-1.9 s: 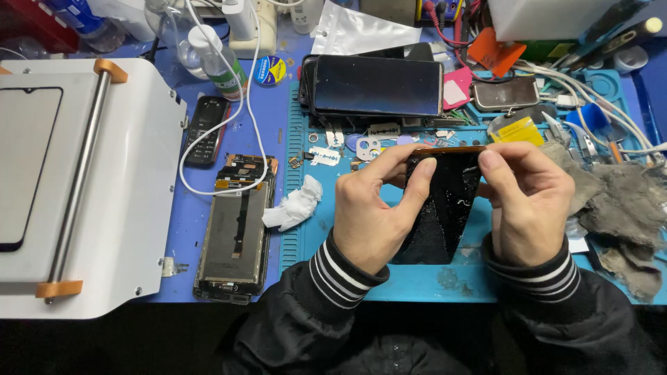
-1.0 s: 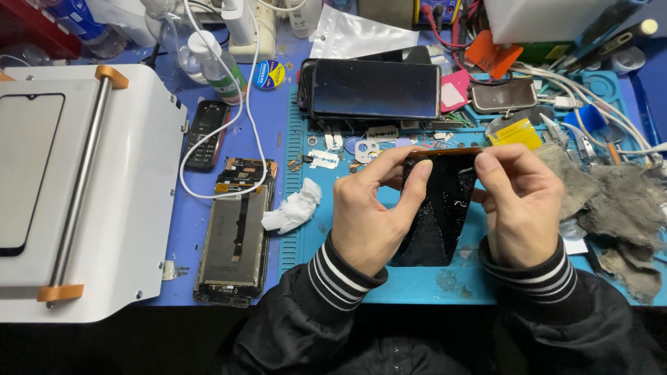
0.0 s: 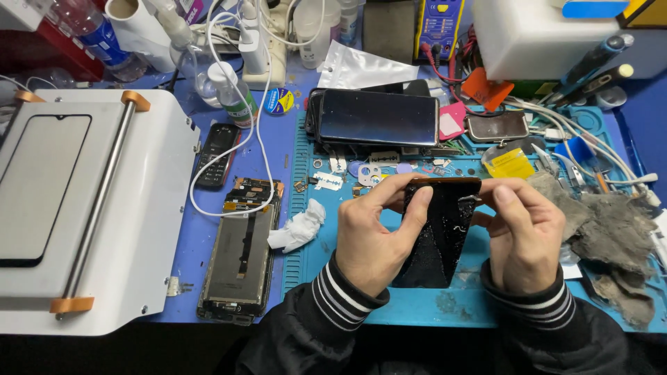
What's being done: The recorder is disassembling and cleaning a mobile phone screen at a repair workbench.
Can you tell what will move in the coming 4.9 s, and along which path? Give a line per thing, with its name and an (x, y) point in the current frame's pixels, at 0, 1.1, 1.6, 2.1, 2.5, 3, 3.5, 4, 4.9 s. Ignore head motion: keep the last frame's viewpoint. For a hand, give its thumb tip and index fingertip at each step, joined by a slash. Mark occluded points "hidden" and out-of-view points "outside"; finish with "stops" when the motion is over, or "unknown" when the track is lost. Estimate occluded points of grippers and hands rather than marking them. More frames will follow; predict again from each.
right hand: (501, 190)/(481, 190) (483, 206)/(474, 190) (479, 205)/(477, 198) (479, 203)/(475, 195) (466, 194)/(471, 204) (499, 196)/(475, 183) (474, 205)/(470, 190) (467, 195)/(464, 205) (472, 202)/(468, 211)

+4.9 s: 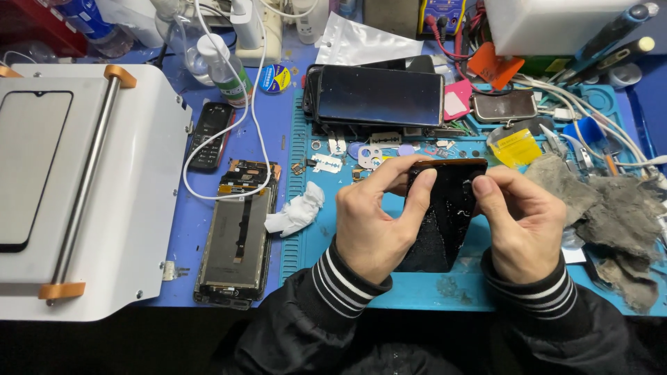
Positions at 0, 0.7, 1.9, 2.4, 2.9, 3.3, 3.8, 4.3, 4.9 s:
right hand: (479, 180)/(475, 191) (479, 181)/(472, 189) (478, 179)/(472, 175) (479, 174)/(478, 174) (478, 174)/(476, 173) (491, 163)/(480, 174) (496, 173)/(479, 175) (480, 179)/(480, 187) (471, 175)/(472, 195)

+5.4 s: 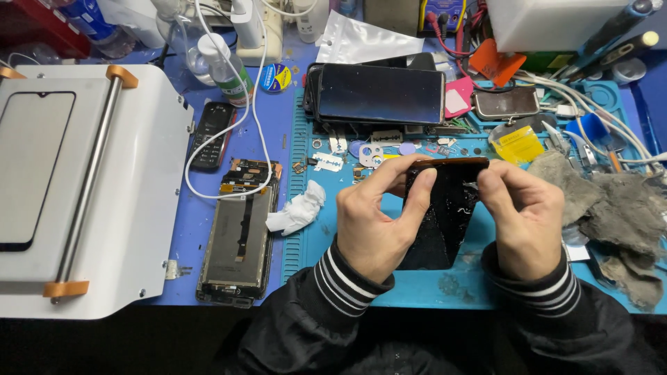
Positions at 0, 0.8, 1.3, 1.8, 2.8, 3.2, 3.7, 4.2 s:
right hand: (483, 174)/(473, 190) (462, 177)/(460, 177) (461, 178)/(462, 183) (478, 186)/(465, 185) (470, 183)/(467, 202) (463, 183)/(469, 185) (489, 182)/(469, 176) (482, 187)/(472, 179)

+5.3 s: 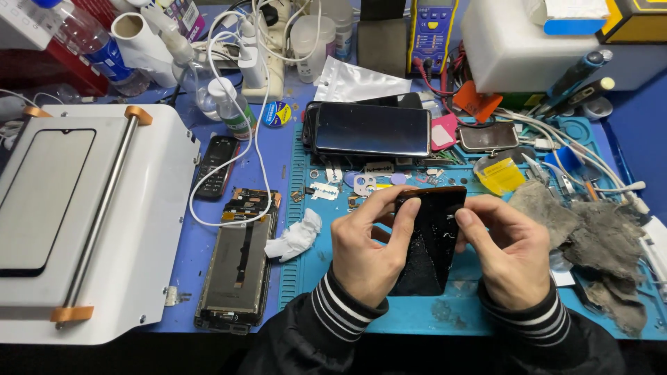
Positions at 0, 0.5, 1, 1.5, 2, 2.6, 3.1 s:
right hand: (461, 215)/(457, 210) (459, 210)/(456, 211) (471, 212)/(460, 208) (459, 234)/(457, 216) (462, 222)/(461, 215) (457, 219)/(451, 210) (458, 214)/(457, 212)

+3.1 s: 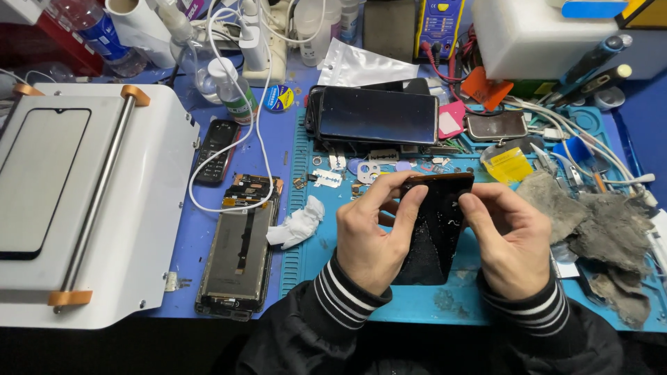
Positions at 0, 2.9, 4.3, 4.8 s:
black phone display panel with glue residue: (430, 229) (434, 209) (441, 233) (439, 233)
left hand: (422, 191)/(418, 177) (419, 177)/(426, 165) (430, 192)/(424, 186) (434, 190)/(425, 184)
right hand: (464, 199)/(463, 197) outside (446, 203)/(459, 180) (446, 202)/(460, 181)

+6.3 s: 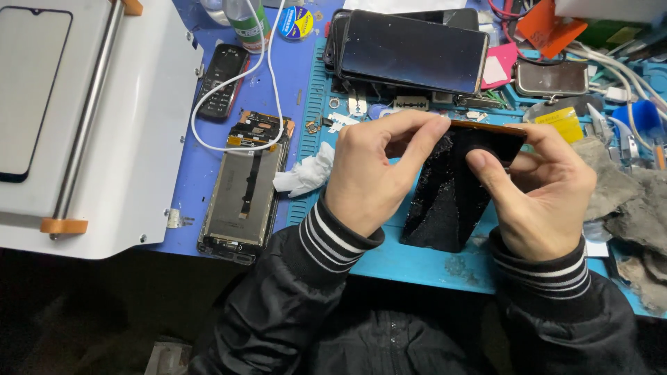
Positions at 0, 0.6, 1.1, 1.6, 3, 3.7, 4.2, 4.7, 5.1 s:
left hand: (441, 123)/(447, 129) (440, 124)/(447, 125) (449, 115)/(450, 125) (455, 114)/(455, 123) (445, 131)/(451, 114) (449, 114)/(451, 119) (451, 132)/(449, 117) (447, 137)/(451, 121) (442, 126)/(450, 122)

